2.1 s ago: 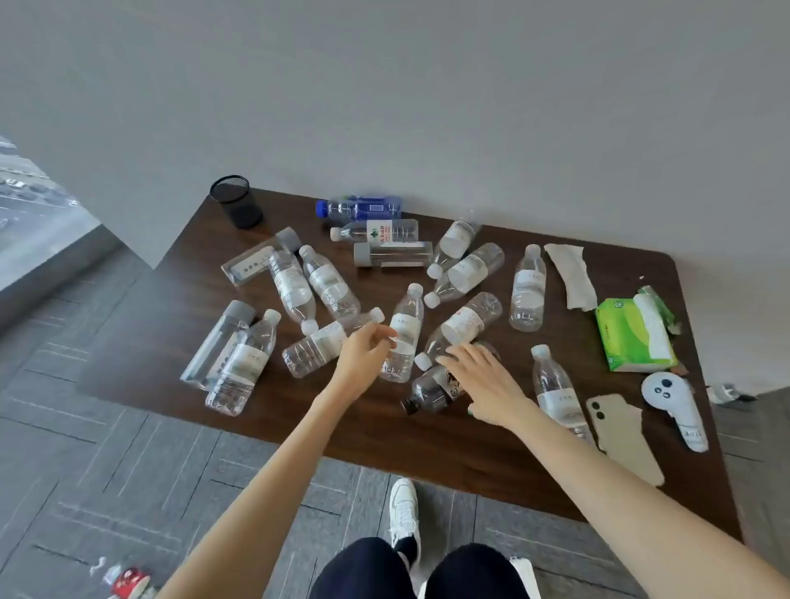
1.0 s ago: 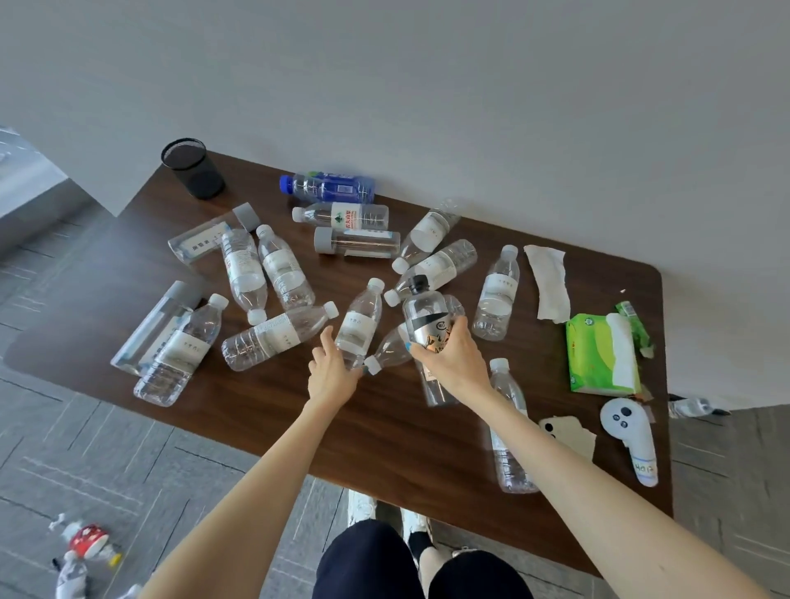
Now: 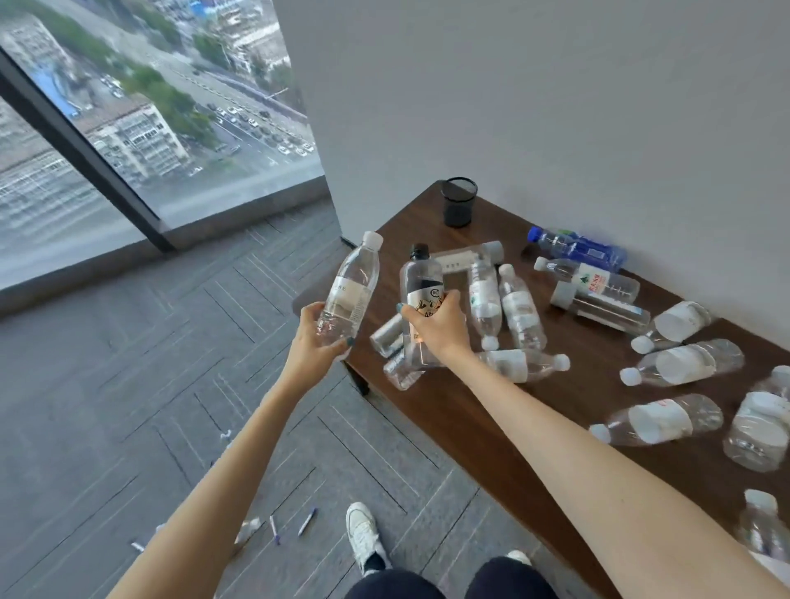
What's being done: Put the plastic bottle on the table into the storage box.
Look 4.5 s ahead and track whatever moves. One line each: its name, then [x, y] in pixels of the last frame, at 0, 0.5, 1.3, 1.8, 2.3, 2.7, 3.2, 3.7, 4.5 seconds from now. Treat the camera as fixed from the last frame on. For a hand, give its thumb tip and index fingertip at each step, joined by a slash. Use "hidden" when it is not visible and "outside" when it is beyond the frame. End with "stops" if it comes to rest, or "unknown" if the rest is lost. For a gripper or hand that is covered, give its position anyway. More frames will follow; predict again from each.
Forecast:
clear bottle with white cap and white label: [348, 294] [258, 261] [320, 234] [334, 268] stops
bottle with black cap and dark label: [423, 303] [339, 260] [375, 257] [385, 292] [385, 295] [365, 312] stops
clear cylindrical bottle with gray cap: [391, 333] [391, 333] [391, 333] [391, 333] [391, 333] [391, 333] [391, 333] [391, 333] [392, 281]
clear bottle with white cap and white label: [407, 367] [407, 367] [407, 367] [407, 367] [407, 367] [407, 367] [407, 367] [407, 367] [426, 351]
left hand: [351, 340]/[328, 308] [240, 287]/[223, 264] [289, 225]/[287, 217] [305, 230]/[305, 218] [297, 213]/[303, 216] [302, 209]/[310, 213] [336, 221]/[344, 225] [388, 285]/[395, 279] [394, 292]/[394, 260]
right hand: [400, 305]/[433, 299] [281, 246]/[315, 243] [319, 199]/[344, 207] [330, 215]/[350, 228] [332, 218]/[362, 227] [340, 222]/[353, 222] [375, 242]/[377, 235] [440, 305]/[441, 301] [428, 324]/[460, 333]

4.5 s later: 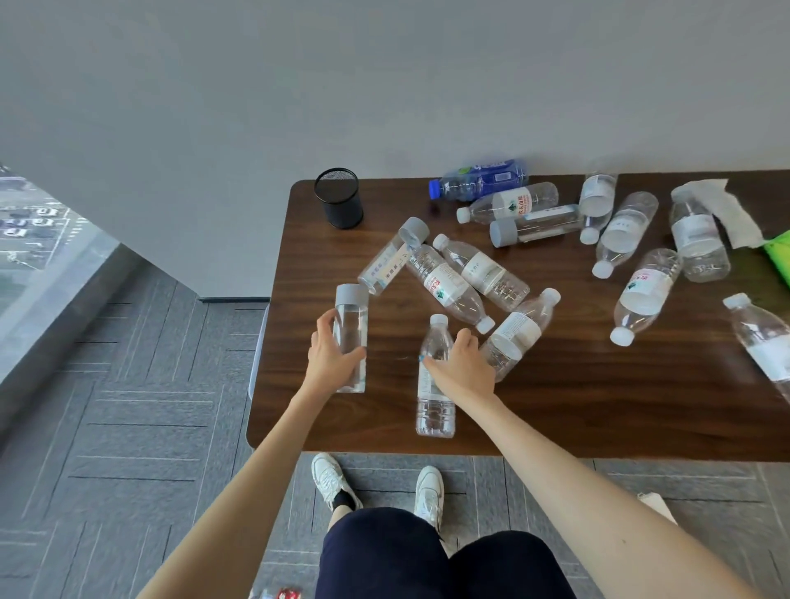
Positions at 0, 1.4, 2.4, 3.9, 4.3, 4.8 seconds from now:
clear cylindrical bottle with gray cap: [351, 336] [174, 310] [190, 295] hidden hidden hidden
clear bottle with white cap and white label: [436, 378] [290, 317] [298, 318] hidden hidden hidden
gray-capped cylindrical bottle with lettered label: [393, 257] [393, 257] [393, 257] [393, 257] [400, 249] [373, 254]
left hand: [366, 348]/[335, 312] [177, 319]/[160, 295] [153, 303]/[167, 299] [340, 270]/[338, 253] [404, 285]/[379, 233] [369, 286]/[356, 249]
right hand: [425, 355]/[459, 339] [209, 298]/[246, 263] [200, 280]/[239, 274] [415, 270]/[408, 268] [463, 267]/[460, 262] [433, 285]/[455, 257]

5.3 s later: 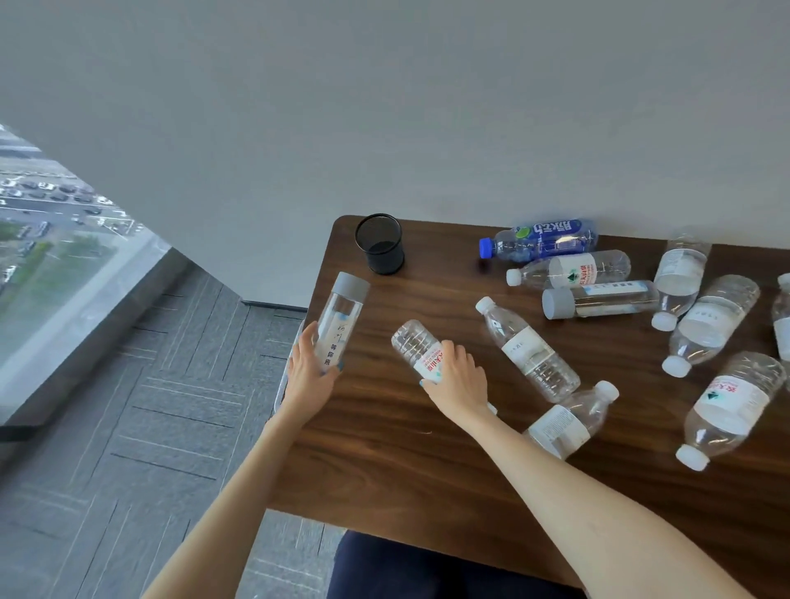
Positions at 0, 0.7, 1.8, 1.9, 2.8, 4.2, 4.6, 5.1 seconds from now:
gray-capped cylindrical bottle with lettered label: [337, 324] [207, 332] [230, 334] [230, 334] hidden hidden hidden hidden
clear bottle with red and white label: [434, 363] [275, 332] [251, 344] [250, 341] [232, 356] hidden hidden hidden
clear bottle with white cap and white label: [565, 427] [565, 427] [565, 427] [565, 427] [565, 427] [565, 427] [556, 429] [593, 407]
left hand: [338, 365]/[315, 325] [211, 368]/[193, 339] [189, 340]/[202, 333] [186, 341]/[198, 335] [218, 335]/[229, 332] [449, 401]/[460, 400] [572, 439]/[534, 400] [638, 456]/[592, 409]
right hand: [421, 379]/[443, 346] [255, 341]/[282, 320] [233, 339]/[272, 339] [231, 335]/[275, 335] [276, 340]/[272, 338] [555, 404]/[546, 398] [645, 422]/[641, 421] [754, 436]/[755, 429]

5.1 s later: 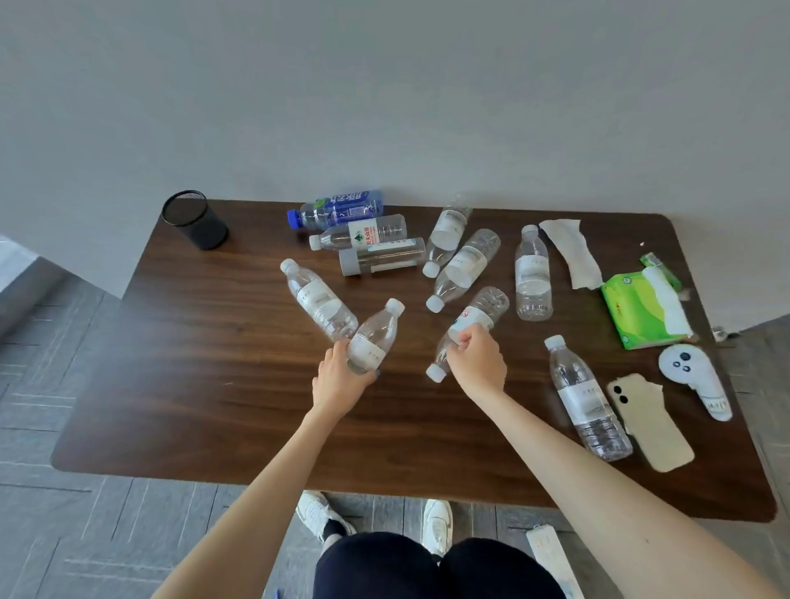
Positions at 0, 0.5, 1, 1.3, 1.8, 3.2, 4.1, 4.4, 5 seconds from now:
clear bottle with white cap and white label: [369, 345] [381, 320] [357, 320] [286, 326] [42, 405] [10, 339] [3, 354] [3, 354] hidden
clear bottle with red and white label: [470, 329] [470, 330] [456, 323] [377, 307] [139, 356] [58, 327] [76, 326] [46, 332] hidden
left hand: [378, 372]/[351, 341] [400, 345]/[366, 313] [375, 342]/[343, 317] [308, 346]/[274, 326] [51, 425]/[20, 413] outside outside/[7, 335] outside/[6, 334] [21, 316]/[37, 316]
right hand: [456, 344]/[461, 339] [452, 324]/[505, 330] [433, 331]/[471, 312] [352, 320]/[390, 289] [103, 384]/[143, 335] [27, 334]/[73, 316] [51, 324]/[105, 314] [48, 320]/[90, 308] [86, 319]/[94, 315]

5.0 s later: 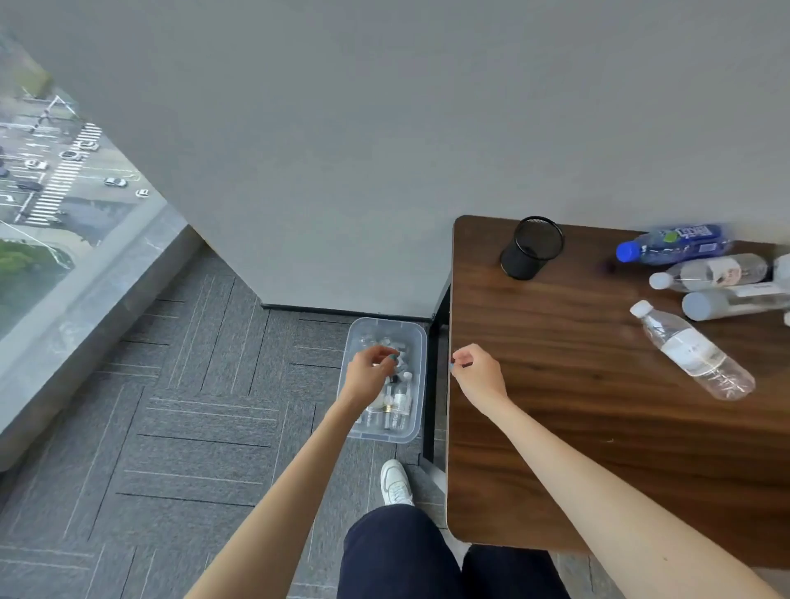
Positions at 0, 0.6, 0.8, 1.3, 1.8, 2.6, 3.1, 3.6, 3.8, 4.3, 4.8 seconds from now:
clear bottle with white cap and white label: [694, 351] [694, 351] [694, 351] [765, 310] outside outside outside [624, 395] [531, 426] [432, 358] [440, 350]
clear cylindrical bottle with gray cap: [737, 301] [737, 301] [737, 301] [737, 301] [737, 301] [743, 301] [729, 273] [502, 461] [424, 501] [356, 419] [365, 380]
left hand: [389, 359]/[396, 357] [568, 359]/[573, 359] [607, 367]/[609, 368] [684, 367]/[688, 367] outside [785, 312]/[773, 280] [779, 281]/[750, 253] [557, 445]/[510, 436] [473, 483]/[416, 471] [389, 400]/[341, 397] [384, 359]/[352, 361]
right hand: [455, 363]/[453, 357] [645, 349]/[676, 323] [679, 372]/[722, 333] [767, 347]/outside outside outside outside [632, 437]/[642, 401] [540, 473]/[552, 428] [433, 394]/[451, 364] [429, 372]/[449, 364]

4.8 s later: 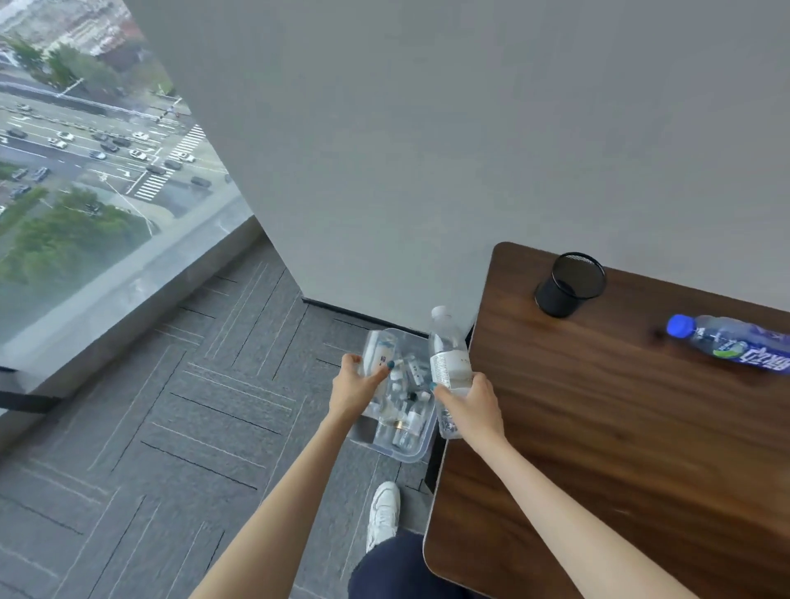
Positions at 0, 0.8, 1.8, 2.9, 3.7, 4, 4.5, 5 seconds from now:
clear bottle with white cap and white label: [451, 368] [414, 377] [361, 382] hidden hidden hidden hidden hidden
clear cylindrical bottle with gray cap: [373, 383] [379, 367] [379, 367] hidden hidden hidden hidden hidden
left hand: [393, 364]/[364, 361] [352, 339]/[346, 334] [354, 339]/[363, 340] [575, 467]/[585, 463] outside outside outside outside
right hand: [435, 387]/[458, 384] [403, 387]/[423, 391] [406, 375]/[412, 372] [663, 490]/[646, 480] outside outside outside outside

